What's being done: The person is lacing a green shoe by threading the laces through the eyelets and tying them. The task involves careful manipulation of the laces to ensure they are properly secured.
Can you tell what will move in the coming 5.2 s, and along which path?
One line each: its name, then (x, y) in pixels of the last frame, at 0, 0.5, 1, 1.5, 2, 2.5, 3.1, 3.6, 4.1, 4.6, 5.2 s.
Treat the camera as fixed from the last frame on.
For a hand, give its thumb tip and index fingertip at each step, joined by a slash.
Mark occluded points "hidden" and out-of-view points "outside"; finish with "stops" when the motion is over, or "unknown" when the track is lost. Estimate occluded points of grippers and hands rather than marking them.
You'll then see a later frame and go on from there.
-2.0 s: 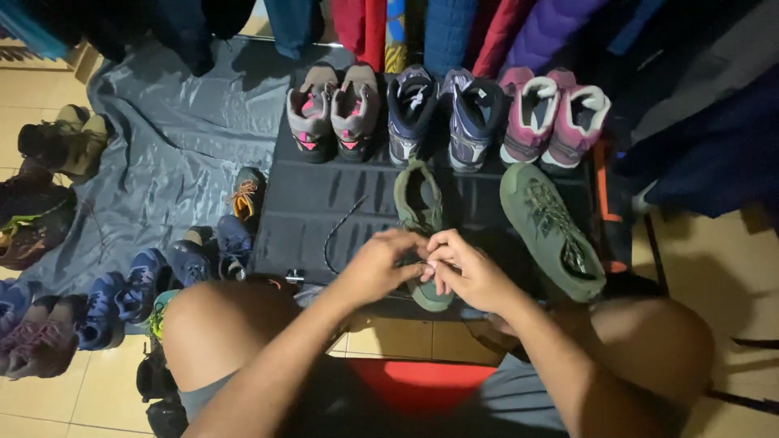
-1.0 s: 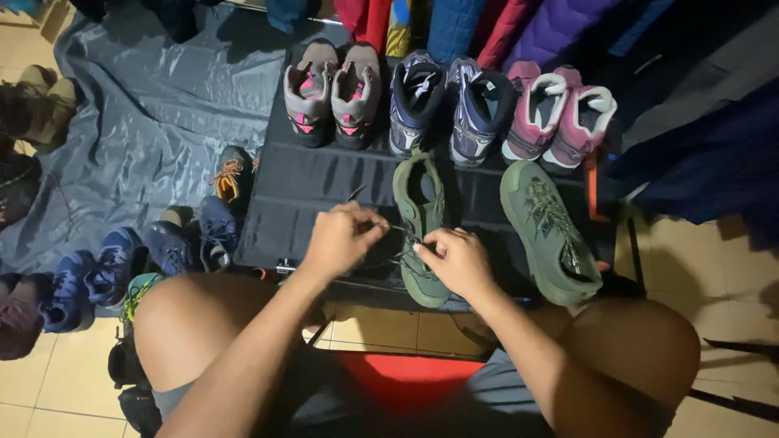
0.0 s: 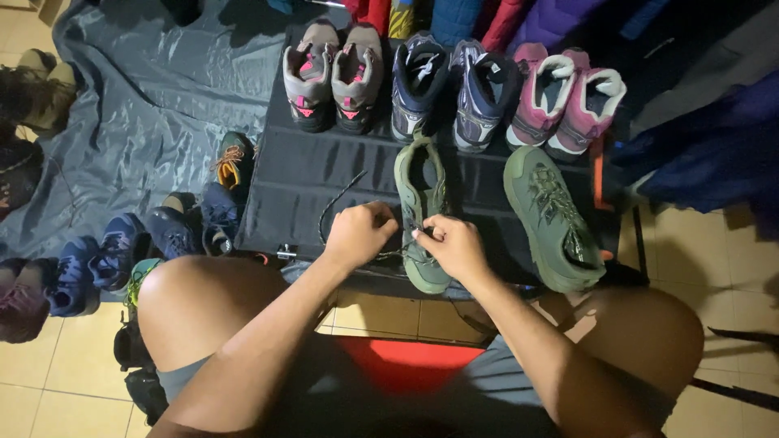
dark speckled shoelace: (409, 241) (411, 240) (413, 238) (411, 239) (408, 239) (407, 236) (413, 236) (436, 216) (433, 237) (434, 225) (444, 230)
left hand: (394, 223)/(391, 223) (394, 223)/(393, 222) (395, 224)/(394, 224) (396, 224)/(394, 222) (391, 224)/(387, 224) (400, 229)/(401, 223) (401, 230)/(405, 227) (388, 231)/(407, 214) (395, 228)/(411, 212) (402, 233)/(413, 214) (419, 221)/(414, 201)
right hand: (419, 237)/(423, 228) (423, 231)/(418, 228) (423, 228)/(418, 228) (418, 239)/(422, 228) (411, 237)/(418, 227) (415, 241)/(421, 230) (420, 235)/(416, 227) (526, 168)/(529, 165) (441, 246)/(448, 231) (467, 207)/(468, 210) (475, 203)/(472, 207)

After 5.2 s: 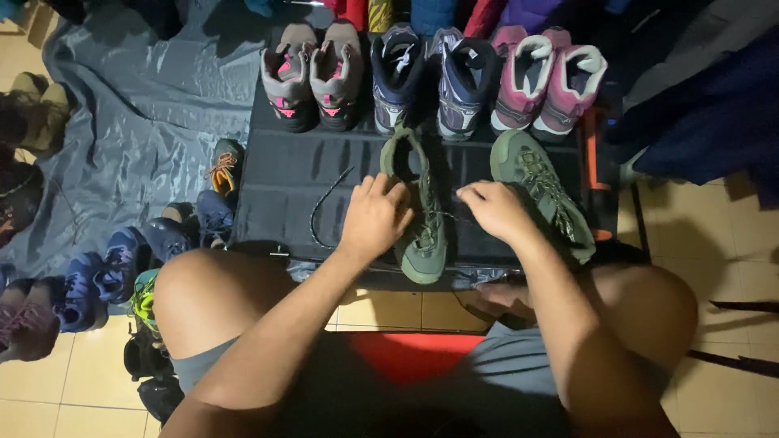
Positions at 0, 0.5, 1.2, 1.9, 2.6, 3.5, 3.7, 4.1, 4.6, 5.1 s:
dark speckled shoelace: (432, 219) (432, 212) (421, 202) (381, 192) (398, 207) (404, 206) (405, 207) (408, 204) (408, 206) (425, 174)
left hand: (407, 212)/(400, 193) (422, 202)/(419, 197) (404, 185)/(405, 188) (270, 132)/(273, 132) (388, 187)/(387, 188) (392, 192)/(390, 192) (394, 194)/(389, 194) (393, 194)/(390, 191) (398, 192)/(390, 179) (386, 192)/(397, 180)
right hand: (460, 190)/(459, 195) (447, 201)/(443, 195) (428, 216)/(427, 190) (427, 216)/(425, 190) (416, 195)/(404, 187) (413, 192)/(403, 184) (411, 194)/(401, 187) (409, 193)/(401, 186) (413, 190)/(404, 184) (529, 124)/(523, 122)

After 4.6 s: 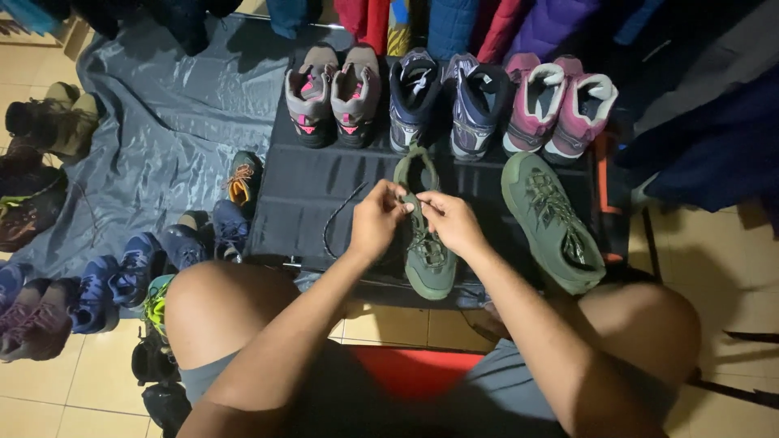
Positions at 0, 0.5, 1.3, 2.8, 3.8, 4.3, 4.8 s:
dark speckled shoelace: (419, 221) (436, 191) (449, 187) (458, 233) (448, 230) stops
left hand: (409, 208)/(402, 195) (397, 208)/(408, 196) (402, 215)/(418, 194) (408, 232)/(412, 222) (430, 253)/(429, 241) (432, 249)/(430, 240) (428, 243)/(432, 239)
right hand: (424, 207)/(415, 201) (539, 147)/(533, 144) (569, 130)/(566, 127) (514, 250)/(514, 246) (469, 230)/(467, 230) stops

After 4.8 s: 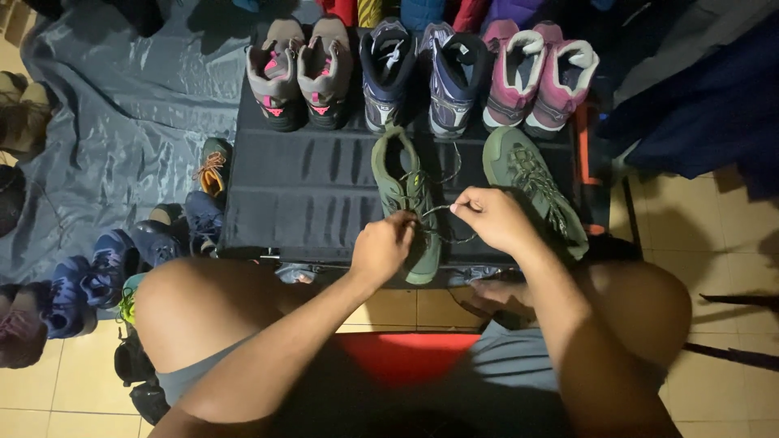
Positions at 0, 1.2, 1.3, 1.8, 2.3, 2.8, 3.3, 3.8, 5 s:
dark speckled shoelace: (427, 213) (427, 217) (427, 216) (427, 216) (426, 218) (424, 217) (415, 210) (376, 210) (393, 213)
left hand: (410, 227)/(414, 222) (416, 229)/(411, 223) (415, 227)/(412, 220) (416, 225)/(414, 216) (416, 221)/(418, 214) (418, 222)/(417, 216) (391, 208)/(385, 203) (176, 148)/(180, 146) (379, 207)/(374, 203)
right hand: (457, 210)/(454, 211) (443, 211)/(437, 217) (439, 210)/(438, 212) (435, 220)/(435, 215) (439, 222)/(437, 224) (432, 218)/(430, 217) (424, 226)/(421, 207) (423, 226)/(420, 210) (402, 213)/(400, 208)

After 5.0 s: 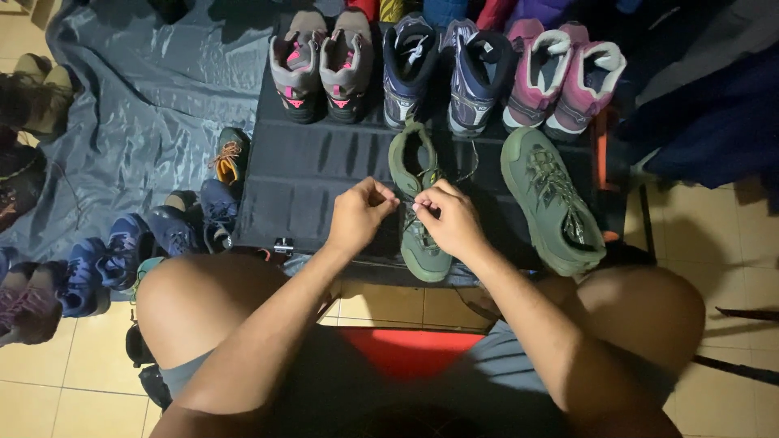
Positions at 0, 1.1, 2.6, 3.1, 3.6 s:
dark speckled shoelace: (409, 209) (411, 207) (425, 212) (448, 192) (437, 190)
left hand: (396, 203)/(390, 198) (403, 207)/(398, 203) (403, 185)/(410, 173) (421, 184)/(411, 180) (421, 188)/(408, 182)
right hand: (418, 209)/(416, 205) (417, 208)/(416, 203) (433, 212)/(431, 208) (464, 168)/(455, 170) (445, 181)/(440, 177)

